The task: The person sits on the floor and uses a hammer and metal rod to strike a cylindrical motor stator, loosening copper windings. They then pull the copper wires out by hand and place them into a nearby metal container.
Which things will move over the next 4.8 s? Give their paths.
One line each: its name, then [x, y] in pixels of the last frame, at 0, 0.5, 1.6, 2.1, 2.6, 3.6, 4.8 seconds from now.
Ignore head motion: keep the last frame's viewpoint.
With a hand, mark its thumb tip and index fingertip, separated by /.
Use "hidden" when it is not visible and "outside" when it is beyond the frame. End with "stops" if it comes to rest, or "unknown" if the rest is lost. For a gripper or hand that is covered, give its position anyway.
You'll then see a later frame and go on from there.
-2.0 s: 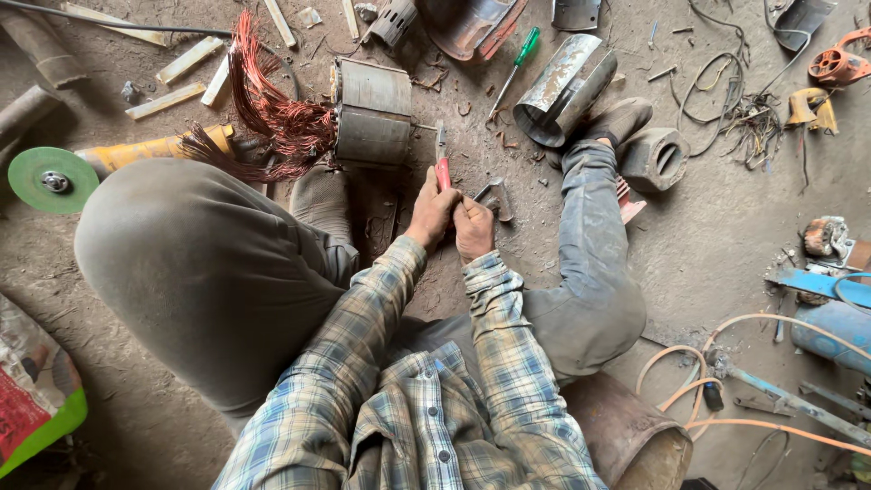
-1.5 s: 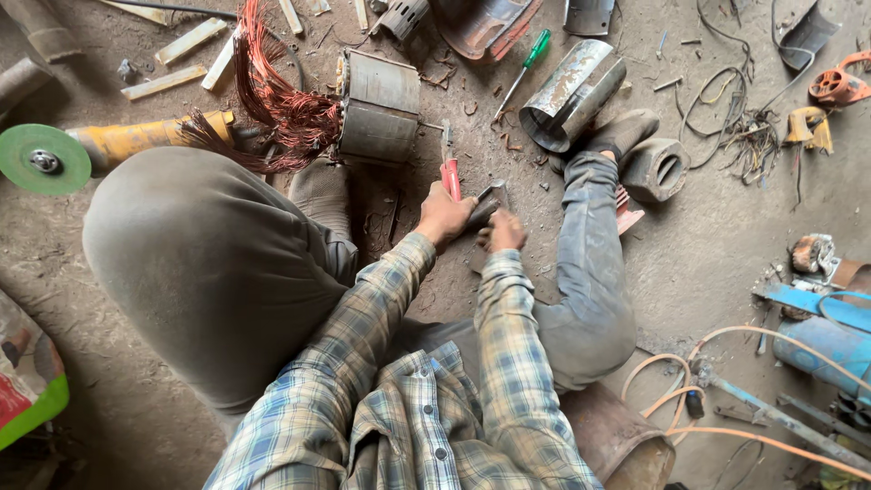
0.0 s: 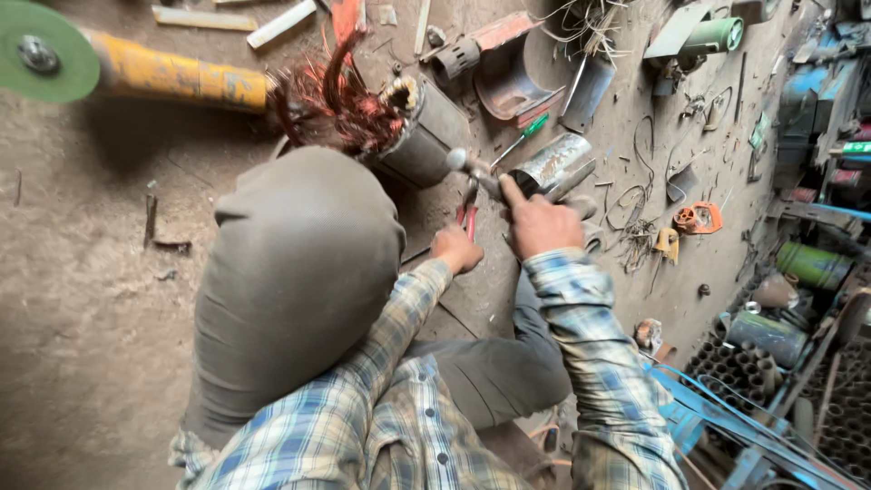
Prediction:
red-handled pliers: [468, 211] [470, 217] [469, 232] [452, 247] [409, 248] [399, 209] [399, 209]
hammer: [487, 184] [489, 190] [483, 216] [497, 234] [473, 249] [485, 208] [485, 208]
cylindrical motor stator with copper windings: [425, 132] [425, 132] [425, 132] [425, 132] [425, 132] [404, 102] [407, 80]
left hand: [476, 241]/[452, 220] [478, 245]/[448, 221] [475, 260]/[462, 235] [448, 272]/[435, 247] [452, 269]/[450, 259] [345, 81]/[334, 79] [369, 67]/[362, 63]
right hand: [520, 210]/[506, 168] [523, 219]/[500, 187] [507, 242]/[493, 211] [498, 249]/[496, 240] [469, 238]/[480, 224] [412, 80]/[430, 59] [407, 63]/[425, 37]

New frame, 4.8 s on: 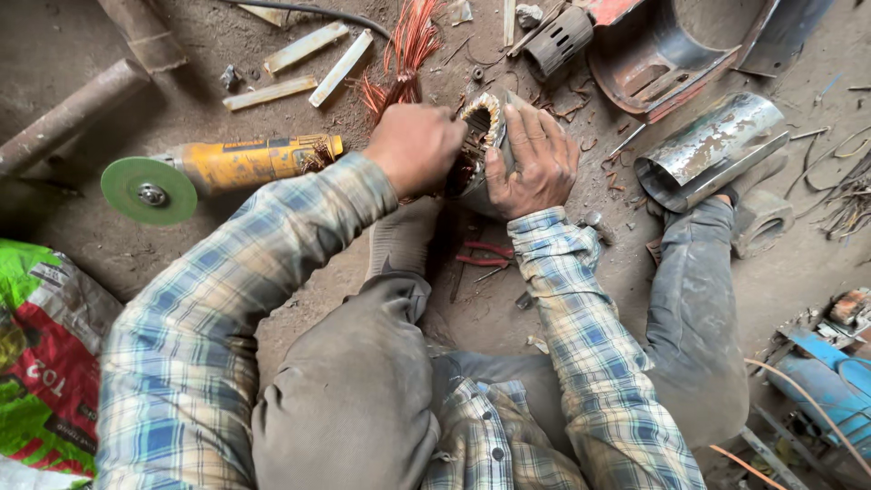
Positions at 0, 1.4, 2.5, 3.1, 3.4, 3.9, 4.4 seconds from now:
cylindrical motor stator with copper windings: [493, 152] [490, 151] [492, 150] [494, 149] [490, 157] [504, 164] [504, 175]
left hand: [451, 143]/[444, 138] [431, 184]/[417, 183] [437, 185]/[440, 184] [395, 172]/[394, 186] [413, 245]/[399, 234] [414, 193]/[401, 201] [419, 209]/[399, 221]
right hand: [490, 144]/[512, 102] [491, 148]/[509, 110] [502, 143]/[506, 108] [505, 133]/[517, 100] [506, 133]/[515, 103] [474, 190]/[472, 168] [572, 59]/[568, 63]

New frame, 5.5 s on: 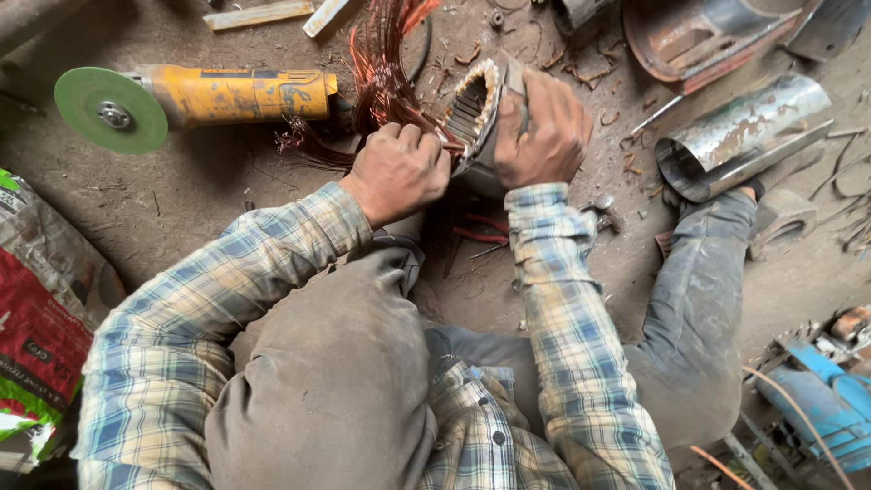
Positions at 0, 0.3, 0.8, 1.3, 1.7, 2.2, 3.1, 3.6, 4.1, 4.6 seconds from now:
cylindrical motor stator with copper windings: [494, 125] [494, 124] [494, 122] [496, 115] [493, 122] [500, 116] [501, 126] [505, 122] stops
left hand: [436, 168]/[421, 166] [432, 160]/[427, 148] [451, 153]/[428, 149] [435, 149]/[422, 143] [433, 148]/[425, 139] [449, 129]/[437, 125] [358, 134]/[377, 153] [456, 156]/[441, 157] [470, 153]/[442, 150] [463, 152]/[444, 150]
right hand: [509, 97]/[525, 76] [508, 91]/[528, 72] [510, 91]/[531, 71] [510, 87]/[532, 70] [513, 85]/[531, 71] [519, 81]/[533, 72] stops

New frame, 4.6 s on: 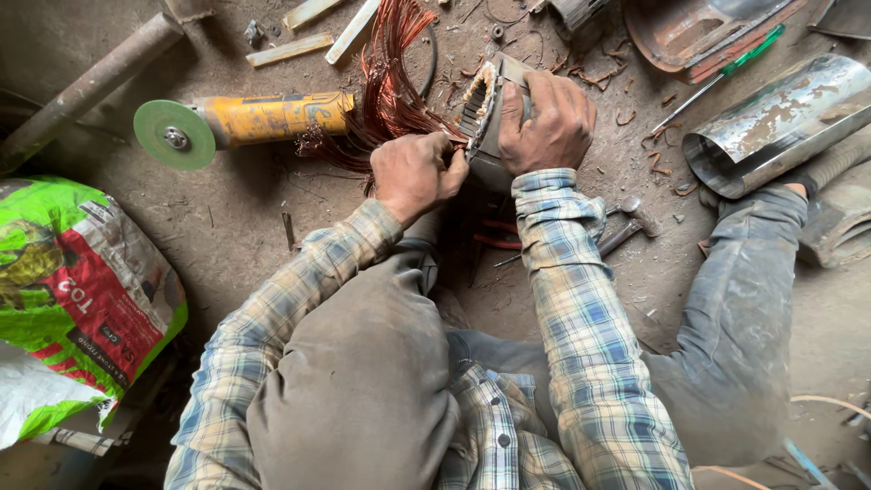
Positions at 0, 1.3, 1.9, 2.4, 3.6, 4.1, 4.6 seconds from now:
cylindrical motor stator with copper windings: [499, 120] [526, 150] stops
L-shaped metal rod: [512, 259] [563, 188] [689, 192] [553, 233] [530, 185] [546, 239] [646, 276]
left hand: [462, 154]/[445, 152] [369, 364]/[332, 321] [464, 383]/[491, 364] [565, 288]/[585, 260] [551, 223]/[552, 210] [546, 248]/[537, 246] [623, 342]/[649, 311]
right hand: [512, 82]/[529, 76] [582, 181]/[586, 186] [681, 183]/[688, 181] [605, 302]/[598, 289] [581, 224]/[566, 212] [566, 247]/[559, 228] [678, 275]/[661, 261]

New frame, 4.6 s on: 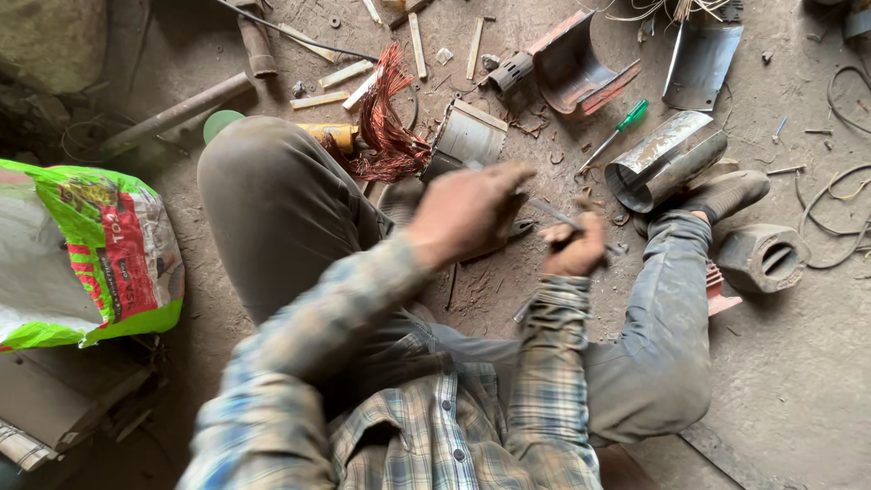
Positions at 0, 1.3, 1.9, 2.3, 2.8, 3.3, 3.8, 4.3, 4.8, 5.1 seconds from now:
cylindrical motor stator with copper windings: [465, 143] [447, 91] [449, 93] [449, 89] [452, 91] [456, 90] [454, 86] [450, 85] [445, 84] [450, 77]
L-shaped metal rod: [565, 220] [482, 56] [485, 66] [485, 63] [489, 66] [493, 68] [492, 57] [489, 51] [493, 50] [503, 43]
left hand: [519, 195]/[535, 164] [416, 136]/[418, 128] [423, 130]/[416, 128] [410, 130]/[409, 121] [417, 116]/[408, 114] [386, 100]/[371, 111] [352, 129]/[342, 146] [414, 149]/[437, 140] [406, 107]/[415, 75] [408, 110]/[416, 79]
right hand: [587, 215]/[573, 203] [450, 78]/[464, 82] [460, 78]/[470, 83] [462, 75]/[471, 80] [466, 74]/[474, 82] [469, 73]/[477, 83] [476, 65]/[477, 81] [470, 63]/[473, 77] [480, 57]/[484, 74] [490, 56]/[493, 70]

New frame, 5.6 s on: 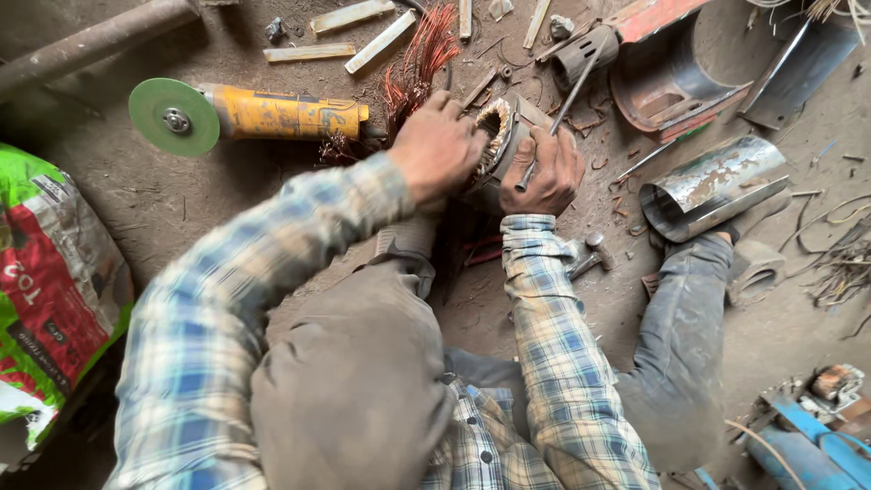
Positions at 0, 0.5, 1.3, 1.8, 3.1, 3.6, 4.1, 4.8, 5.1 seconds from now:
cylindrical motor stator with copper windings: [509, 152] [505, 148] [504, 138] [554, 140] [754, 286] [751, 399] stops
L-shaped metal rod: [559, 116] [562, 122] [565, 127] [567, 118] [588, 145] [592, 170] hidden hidden hidden
small bundle of copper wire strands: hidden hidden hidden hidden [292, 92] [701, 44] [814, 256] [677, 258] [668, 258]
left hand: [473, 153]/[469, 139] [477, 149]/[464, 148] [473, 158]/[450, 159] [465, 170]/[452, 167] [242, 104]/[262, 115] [543, 151]/[521, 172] [742, 274]/[747, 252] [630, 232]/[669, 212] [688, 273]/[688, 250]
right hand: [530, 139]/[537, 129] [529, 144]/[538, 132] [535, 149]/[543, 136] [539, 146]/[541, 137] [553, 155]/[552, 149] [552, 203]/[564, 182] [679, 245]/[681, 227] [714, 268]/[705, 256] [657, 257]/[652, 254]

